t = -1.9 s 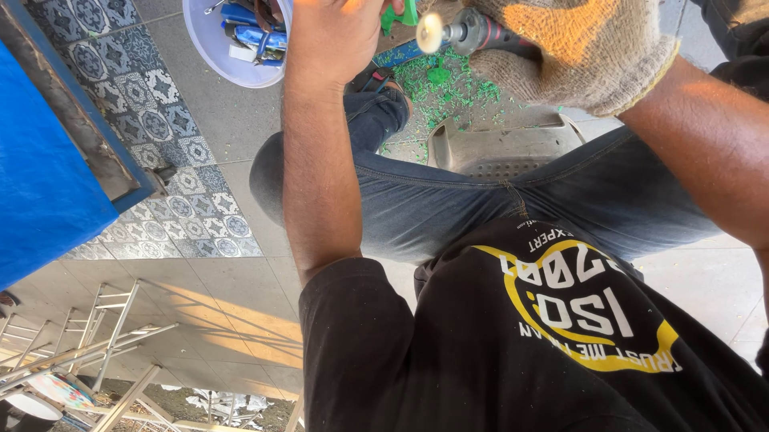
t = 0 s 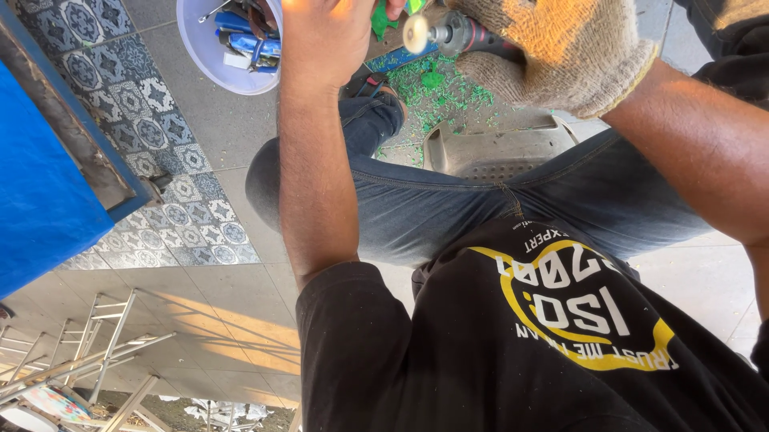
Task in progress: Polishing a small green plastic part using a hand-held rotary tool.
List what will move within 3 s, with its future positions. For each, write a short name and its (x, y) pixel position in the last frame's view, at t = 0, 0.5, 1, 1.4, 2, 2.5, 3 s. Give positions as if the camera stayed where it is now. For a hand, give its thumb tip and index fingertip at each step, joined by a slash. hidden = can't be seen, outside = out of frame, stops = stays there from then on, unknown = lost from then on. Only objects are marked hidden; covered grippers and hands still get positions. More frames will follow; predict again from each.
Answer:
hand-held rotary tool with polishing wheel: (483, 38) (499, 15) (520, 0) (521, 0) outside (517, 3) (517, 2)
right hand: (469, 62)/(449, 10) (478, 56)/(481, 7) (488, 38)/(497, 2) (485, 35)/(496, 9) (497, 28)/outside (492, 34)/(508, 10) (495, 38)/(514, 20)

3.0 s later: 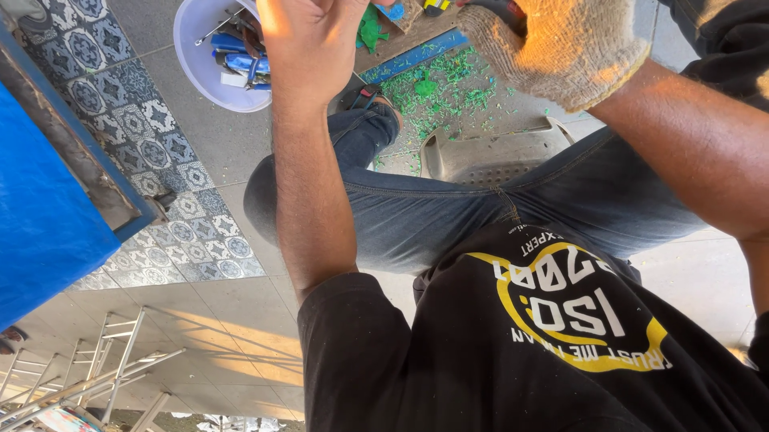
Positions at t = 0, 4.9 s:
hand-held rotary tool with polishing wheel: (500, 10) (478, 13)
right hand: (480, 45)/(498, 28) (471, 36)/(483, 6)

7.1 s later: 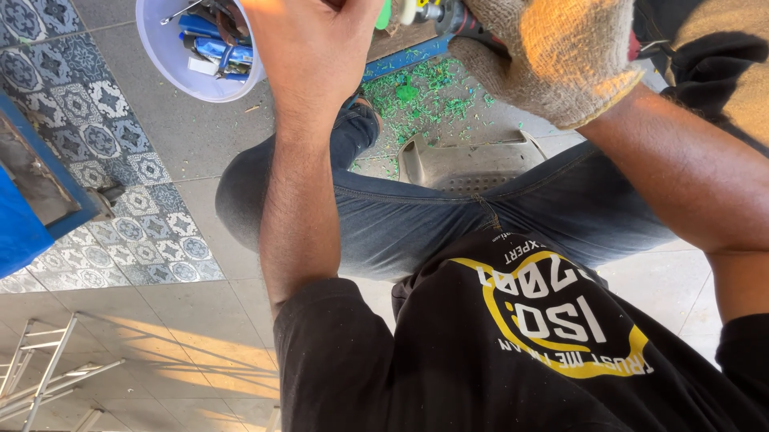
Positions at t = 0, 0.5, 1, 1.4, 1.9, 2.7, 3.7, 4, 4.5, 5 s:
small green plastic part: (383, 13) outside outside (434, 2) (429, 3) (404, 13) (390, 43) (391, 44) (399, 18) (423, 5)
hand-held rotary tool with polishing wheel: (477, 25) (506, 12) outside outside outside (495, 11) (486, 36) (484, 42) (510, 28) (519, 14)
left hand: outside/(352, 2) outside outside outside outside outside outside/(380, 1) outside outside outside
right hand: (469, 54)/(473, 6) (488, 45)/(500, 3) (487, 33)/outside (494, 32)/outside (497, 22)/(506, 6) (487, 42)/(504, 6) unknown

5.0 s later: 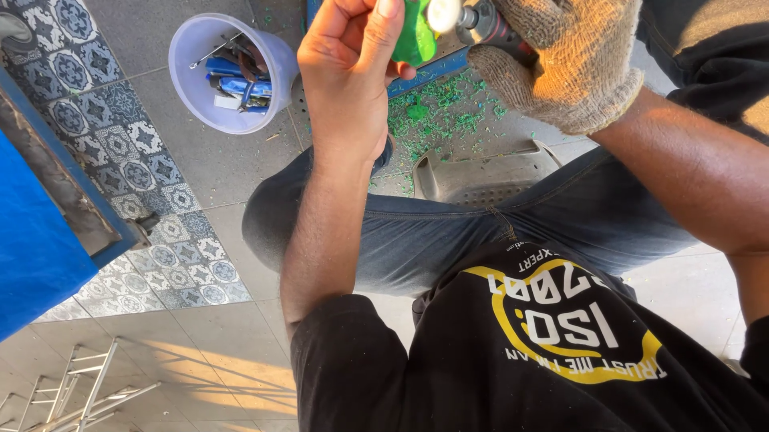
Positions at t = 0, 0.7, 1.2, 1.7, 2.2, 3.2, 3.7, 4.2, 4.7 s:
small green plastic part: (416, 36) (417, 36) (415, 37) (415, 37) (414, 39) (404, 64) (401, 77) stops
hand-held rotary tool with polishing wheel: (506, 35) (507, 34) (509, 34) (510, 29) (507, 29) (495, 46) (494, 63) (491, 64) (487, 64)
left hand: (385, 8)/(391, 9) (387, 10)/(396, 12) (385, 12)/(392, 6) (386, 10)/(391, 5) (386, 10)/(391, 10) (388, 28)/(387, 38) (396, 37)/(392, 54) (395, 40)/(393, 47) (399, 38)/(390, 61)
right hand: (492, 68)/(500, 7) (491, 67)/(498, 12) (490, 61)/(492, 14) (487, 61)/(498, 12) (491, 59)/(501, 14) (486, 73)/(498, 49) (481, 84)/(482, 53) unknown

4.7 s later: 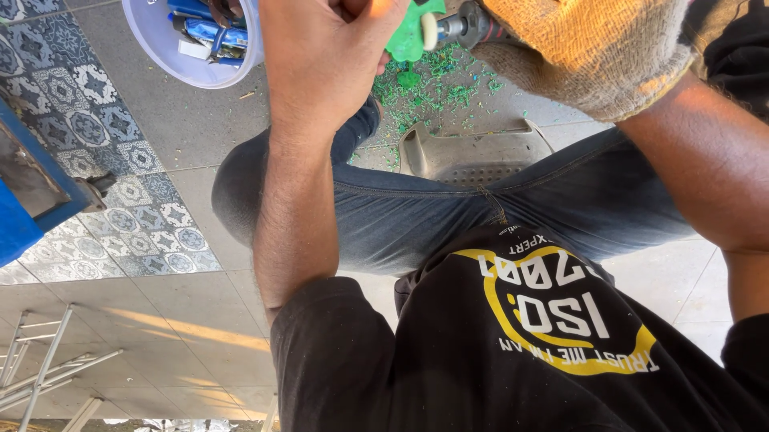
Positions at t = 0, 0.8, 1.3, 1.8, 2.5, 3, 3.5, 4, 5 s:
small green plastic part: (406, 34) (398, 27) (398, 27) (389, 9) (434, 1) outside outside outside outside
hand-held rotary tool with polishing wheel: (499, 28) (501, 20) (505, 21) (512, 0) outside outside outside outside outside
left hand: outside/(392, 12) outside/(375, 16) outside/(377, 19) outside outside outside outside outside outside
right hand: (483, 48)/(480, 8) (487, 50)/(495, 18) (490, 48)/(491, 19) (497, 40)/(506, 16) (506, 27)/outside (512, 12)/outside (501, 25)/outside (501, 19)/outside (494, 22)/outside

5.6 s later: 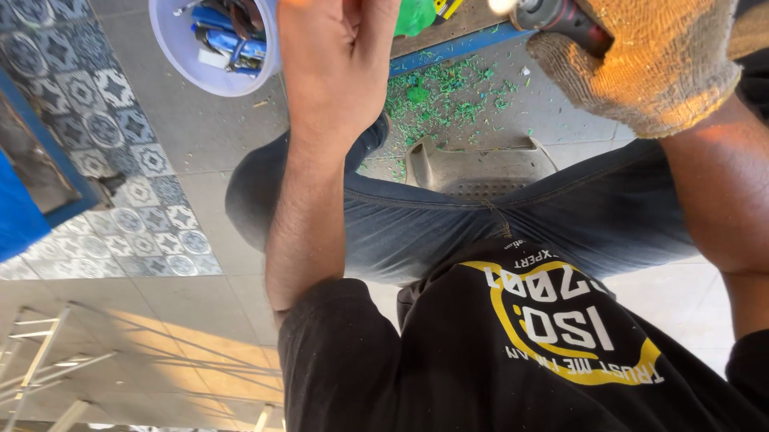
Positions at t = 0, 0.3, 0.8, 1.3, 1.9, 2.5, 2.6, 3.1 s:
small green plastic part: (415, 14) (366, 29) (387, 34) (383, 31) (412, 24) (413, 15) (411, 8) outside
hand-held rotary tool with polishing wheel: (574, 24) (566, 33) (543, 48) (542, 53) (541, 61) (533, 57) (538, 52) (553, 42)
left hand: outside (408, 1)/(408, 24) (428, 16)/(411, 14) (424, 8)/(402, 9) outside/(412, 0) outside outside (408, 7)/outside
right hand: (539, 56)/(559, 13) (548, 73)/(556, 40) (526, 73)/(535, 24) unknown

